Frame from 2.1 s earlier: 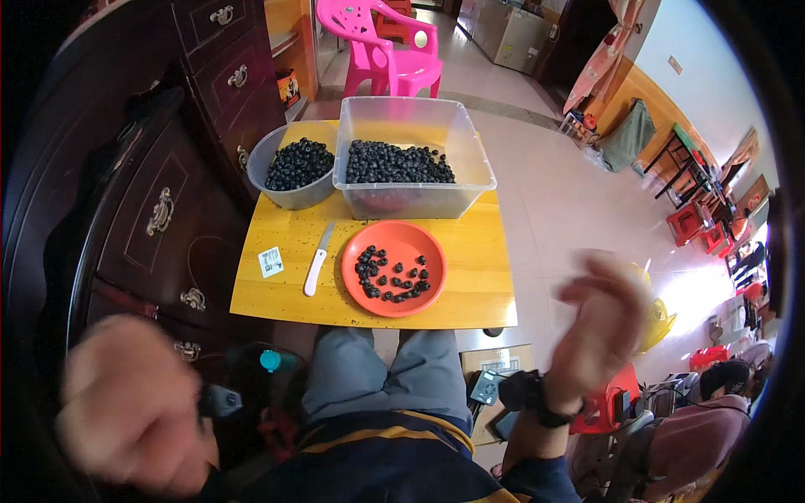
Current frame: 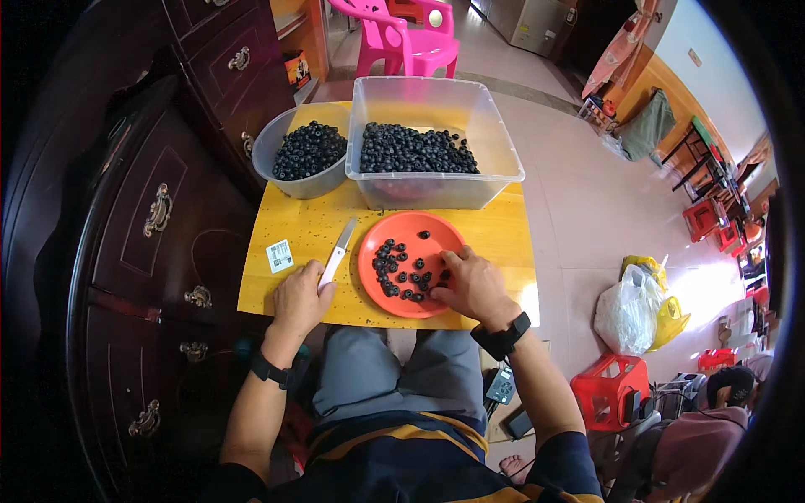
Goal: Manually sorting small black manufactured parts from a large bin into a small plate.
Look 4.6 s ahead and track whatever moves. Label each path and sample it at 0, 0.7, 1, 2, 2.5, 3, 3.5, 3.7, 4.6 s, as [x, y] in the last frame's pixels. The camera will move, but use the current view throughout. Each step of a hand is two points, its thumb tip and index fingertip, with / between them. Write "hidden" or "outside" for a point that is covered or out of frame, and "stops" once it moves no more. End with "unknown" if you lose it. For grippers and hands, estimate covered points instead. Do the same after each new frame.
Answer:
handful of small black parts: [435, 277] [445, 277] [446, 260] hidden hidden hidden hidden hidden hidden
left hand: [332, 286]/[319, 275] [331, 290]/[319, 281] [330, 290]/[320, 281] [329, 293]/[319, 283] [328, 292]/[319, 283] [333, 294]/[322, 265] [403, 324]/[393, 281] [396, 321]/[385, 281] [391, 327]/[379, 289]
right hand: [440, 288]/[448, 257] [448, 282]/[452, 268] [451, 271]/[454, 256] [419, 252]/[420, 237] [427, 275]/[436, 263] [413, 292]/[414, 277] [402, 300]/[411, 288] [401, 312]/[410, 296] [411, 263]/[415, 270]

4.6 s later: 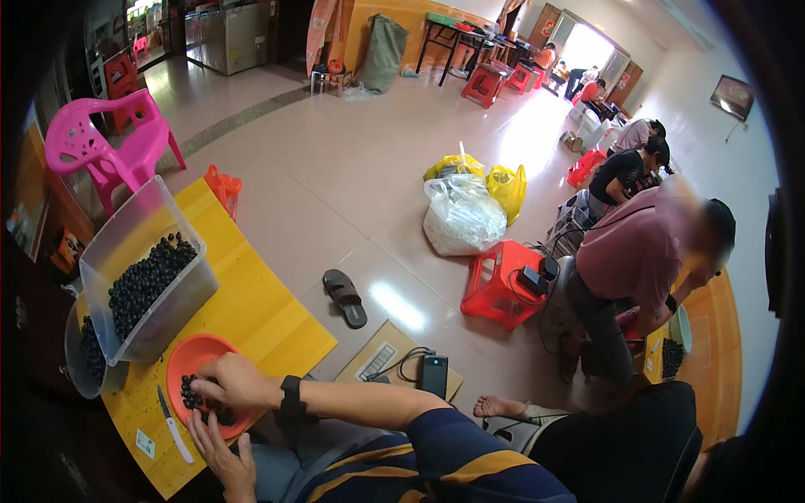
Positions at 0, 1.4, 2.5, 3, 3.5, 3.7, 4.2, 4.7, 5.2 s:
white-handled knife: [171, 421] [177, 414] [249, 498] [238, 484] [227, 469] [238, 470] [238, 463] [241, 465] [226, 456]
handful of small black parts: hidden [341, 324] hidden [275, 431] hidden hidden hidden hidden [268, 454]
left hand: [243, 434]/[209, 414] [192, 443]/[175, 437] [206, 467]/[219, 470] [240, 469]/[256, 471] [253, 471]/[243, 466] [263, 467]/[251, 459] [256, 462]/[254, 456] [259, 461]/[248, 451] [243, 452]/[243, 446]
right hand: [199, 386]/[211, 384] [342, 289]/[319, 291] [245, 441]/[244, 454] [260, 405]/[259, 420] [250, 451]/[255, 458] [249, 457]/[259, 461] [252, 451]/[261, 456] [249, 447]/[257, 453] [252, 442]/[256, 446]

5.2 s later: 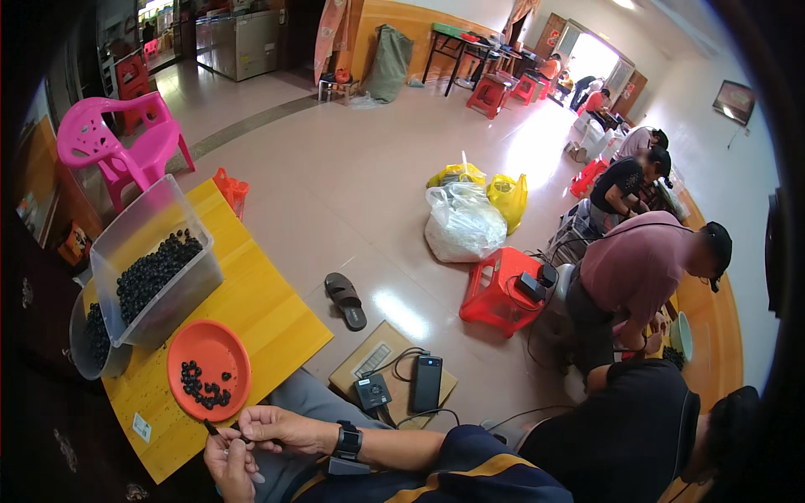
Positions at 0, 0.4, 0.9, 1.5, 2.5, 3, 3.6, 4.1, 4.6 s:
white-handled knife: [220, 440] [219, 435] [239, 431] [251, 436] [235, 434] [231, 441] [195, 432] [194, 429] [233, 433]
handful of small black parts: [260, 440] [263, 433] [281, 430] [284, 437] [280, 442] [273, 446] [262, 442] [249, 421] [252, 437]
left hand: [237, 437]/[237, 432] [226, 439]/[228, 434] [256, 428]/[241, 432] [271, 434]/[250, 439] [253, 433]/[250, 429] [254, 447]/[241, 440] [209, 439]/[201, 434] [207, 428]/[192, 412] [235, 434]/[233, 424]
right hand: [246, 426]/[250, 432] [249, 415]/[248, 423] [264, 409]/[259, 415] [262, 419]/[259, 421] [257, 422]/[258, 426] [247, 430]/[248, 432] [240, 426]/[240, 434] [237, 398]/[221, 405] [237, 415]/[227, 421]

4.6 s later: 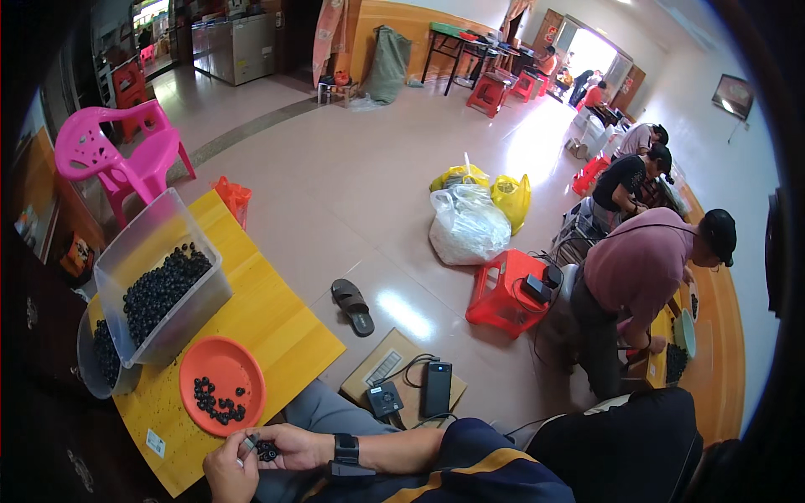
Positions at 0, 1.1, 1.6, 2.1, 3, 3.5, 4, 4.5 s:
white-handled knife: [247, 448] [222, 453] [218, 456] [216, 455] [223, 437] [234, 444] [237, 443] [225, 445]
handful of small black parts: [265, 450] [267, 447] [263, 447] [262, 450] [280, 435] [276, 442] [277, 441] [269, 443]
left hand: [250, 448]/[246, 439] [241, 440]/[238, 434] [237, 445]/[233, 434] [229, 443]/[229, 440] [234, 438]/[232, 437] [251, 440]/[238, 435] [253, 441]/[240, 445] [245, 442]/[231, 444]
right hand: [249, 430]/[240, 436] [244, 434]/[236, 433] [239, 431]/[233, 434] [235, 435]/[233, 439] [255, 415]/[247, 415] [252, 424]/[249, 426] stops

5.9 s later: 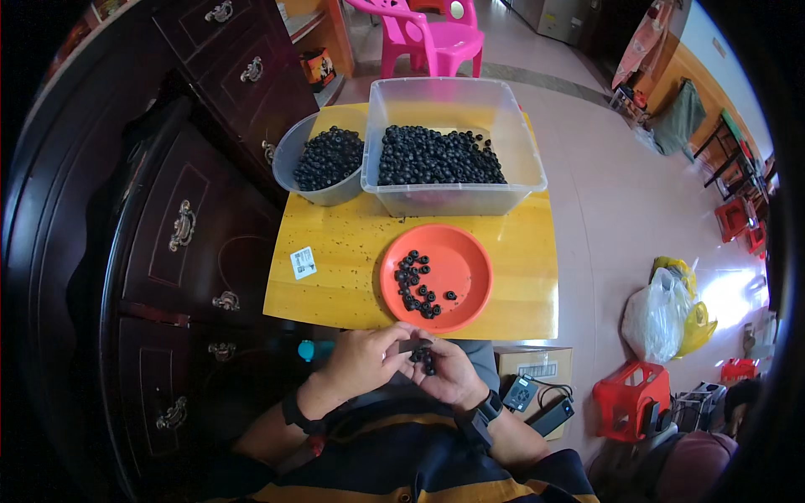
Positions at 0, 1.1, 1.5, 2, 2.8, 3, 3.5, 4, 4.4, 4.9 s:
white-handled knife: [396, 348] [393, 344] [400, 346] [395, 347] [333, 242] [379, 326] [376, 349] [379, 342] [382, 343] [384, 349]
handful of small black parts: [425, 360] [433, 367] [432, 370] [433, 371] [425, 369] [422, 375] [423, 371] [427, 370] [431, 369] [435, 373]
left hand: [405, 353]/[411, 335] [413, 356]/[397, 345] [423, 360]/[398, 349] [420, 356]/[399, 350] [352, 259]/[340, 245] [393, 341]/[395, 328] [399, 355]/[406, 349] [400, 342]/[403, 338] [408, 349]/[411, 335] [410, 353]/[418, 340]
right hand: [426, 332]/[403, 327] [429, 336]/[418, 338] [421, 344]/[416, 344] [425, 339]/[420, 343] [421, 343]/[400, 337] [415, 350]/[392, 339] [420, 343]/[395, 346] [414, 340]/[404, 340] [417, 343]/[396, 327] [419, 347]/[407, 341]

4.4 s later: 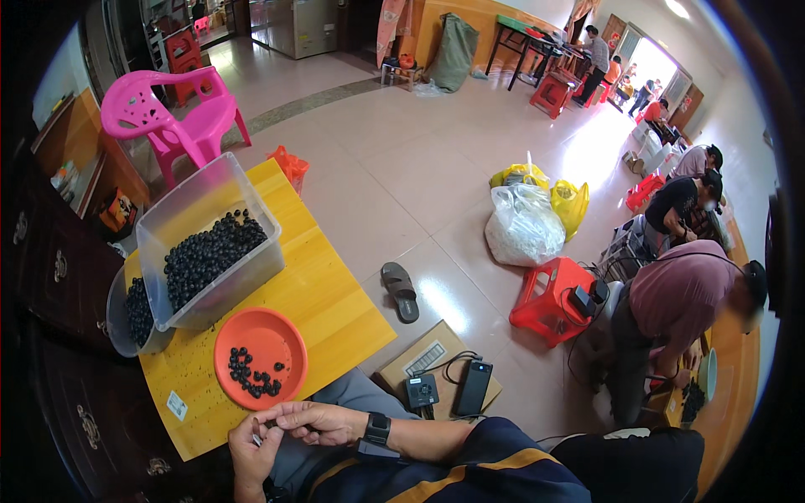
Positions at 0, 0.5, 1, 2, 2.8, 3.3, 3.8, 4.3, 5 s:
white-handled knife: [257, 436] [261, 440] [243, 429] [276, 417] [277, 421] [270, 420] [200, 398] [280, 434] [277, 431]
left hand: [279, 428]/[274, 416] [282, 431]/[280, 417] [262, 430]/[258, 420] [296, 418]/[277, 419] [297, 421]/[278, 427] [288, 421]/[275, 414] [210, 398]/[203, 401] [291, 435]/[281, 418] [289, 429]/[280, 416]
right hand: [280, 420]/[261, 416] [282, 423]/[273, 423] [285, 413]/[286, 415] [297, 403]/[297, 404] [296, 409]/[297, 406] [293, 408]/[292, 406] [294, 410]/[291, 415] [295, 398]/[276, 414] [295, 414]/[281, 417]

